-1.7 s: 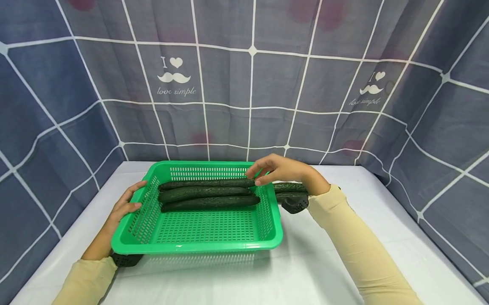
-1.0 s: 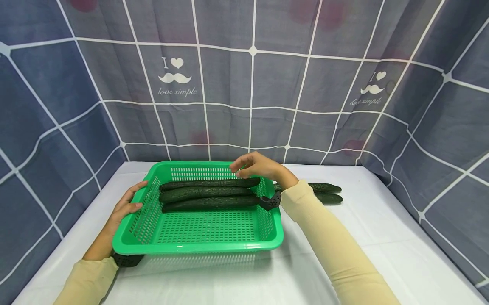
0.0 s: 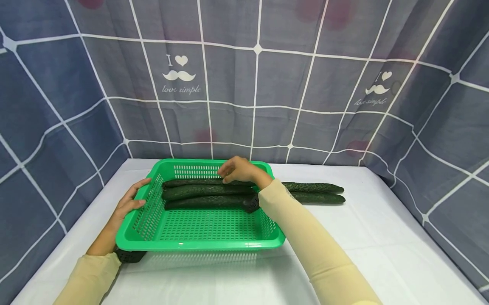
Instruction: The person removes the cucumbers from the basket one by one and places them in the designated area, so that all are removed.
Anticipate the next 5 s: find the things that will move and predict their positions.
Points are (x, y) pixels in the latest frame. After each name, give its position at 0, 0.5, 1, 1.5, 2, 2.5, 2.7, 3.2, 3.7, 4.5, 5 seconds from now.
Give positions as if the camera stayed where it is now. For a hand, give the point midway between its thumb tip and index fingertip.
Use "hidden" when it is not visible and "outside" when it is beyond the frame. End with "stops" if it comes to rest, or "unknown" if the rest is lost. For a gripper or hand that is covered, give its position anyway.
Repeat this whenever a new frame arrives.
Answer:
dark green cucumber: (210, 190) (210, 190) (210, 190) (210, 188) (211, 183) (211, 181) (212, 180) (218, 178) (229, 180) (250, 187) (269, 192)
right hand: (217, 180) (213, 191) (212, 193) (211, 190) (208, 185) (208, 182) (211, 181) (221, 176) (234, 180) (261, 188) (281, 195)

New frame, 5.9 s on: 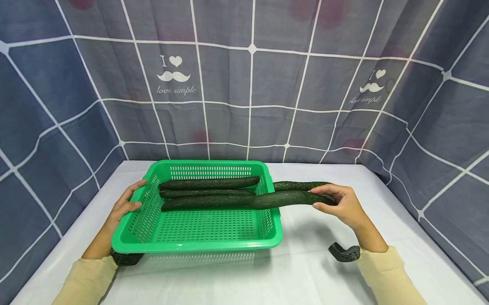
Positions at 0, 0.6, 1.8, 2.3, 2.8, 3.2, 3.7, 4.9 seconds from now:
dark green cucumber: (298, 197) (316, 195) (314, 202) (315, 203) (314, 202) (314, 202) (310, 204) (310, 204)
right hand: (312, 201) (331, 199) (320, 205) (318, 206) (317, 205) (317, 205) (319, 199) (292, 198)

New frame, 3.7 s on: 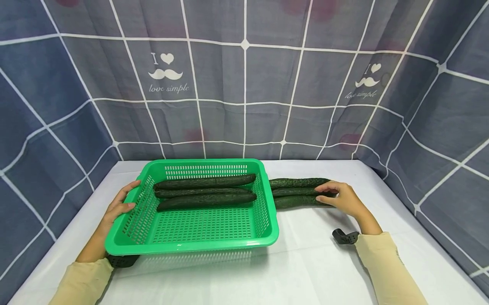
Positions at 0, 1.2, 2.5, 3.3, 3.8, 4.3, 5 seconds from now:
right hand: (315, 195) (289, 195) (245, 177) (222, 170) (210, 182) (207, 195) (208, 204)

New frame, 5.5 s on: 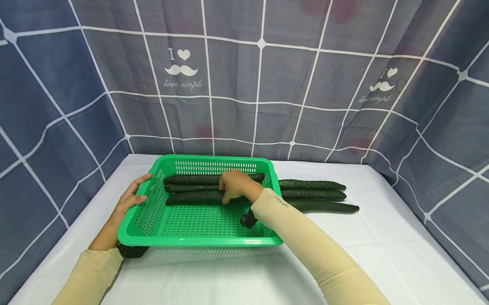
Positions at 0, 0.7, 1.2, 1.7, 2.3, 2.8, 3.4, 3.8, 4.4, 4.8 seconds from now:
dark green cucumber: (215, 197) (217, 186) (219, 182) (231, 181) (258, 183) (281, 189) (306, 199) (321, 201) (334, 205) (329, 211)
right hand: (217, 198) (213, 187) (217, 182) (234, 182) (270, 185) (291, 193) (314, 203) (328, 204) (345, 208) (338, 215)

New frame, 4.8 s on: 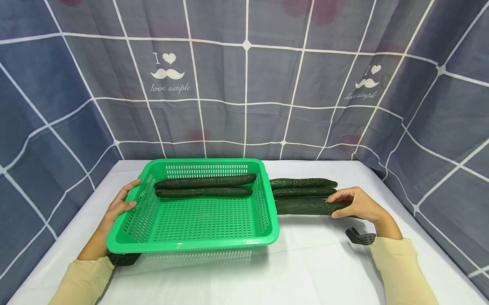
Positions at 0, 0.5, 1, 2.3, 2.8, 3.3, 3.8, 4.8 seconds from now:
dark green cucumber: (319, 208) (315, 214) (313, 208) stops
right hand: (329, 212) (322, 217) (319, 211) (317, 200) (308, 202) (299, 204) (286, 201) (259, 187)

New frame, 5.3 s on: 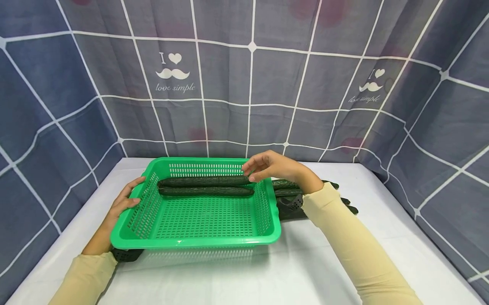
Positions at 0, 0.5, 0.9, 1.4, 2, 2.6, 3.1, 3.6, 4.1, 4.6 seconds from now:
dark green cucumber: (209, 181) (209, 181) (209, 181) (209, 181) (209, 181) (208, 184) (208, 179) (208, 174) (211, 170) (216, 170)
right hand: (243, 177) (231, 170) (223, 173) (216, 174) (210, 182) (207, 186) (207, 180) (206, 176) (207, 172) (212, 172)

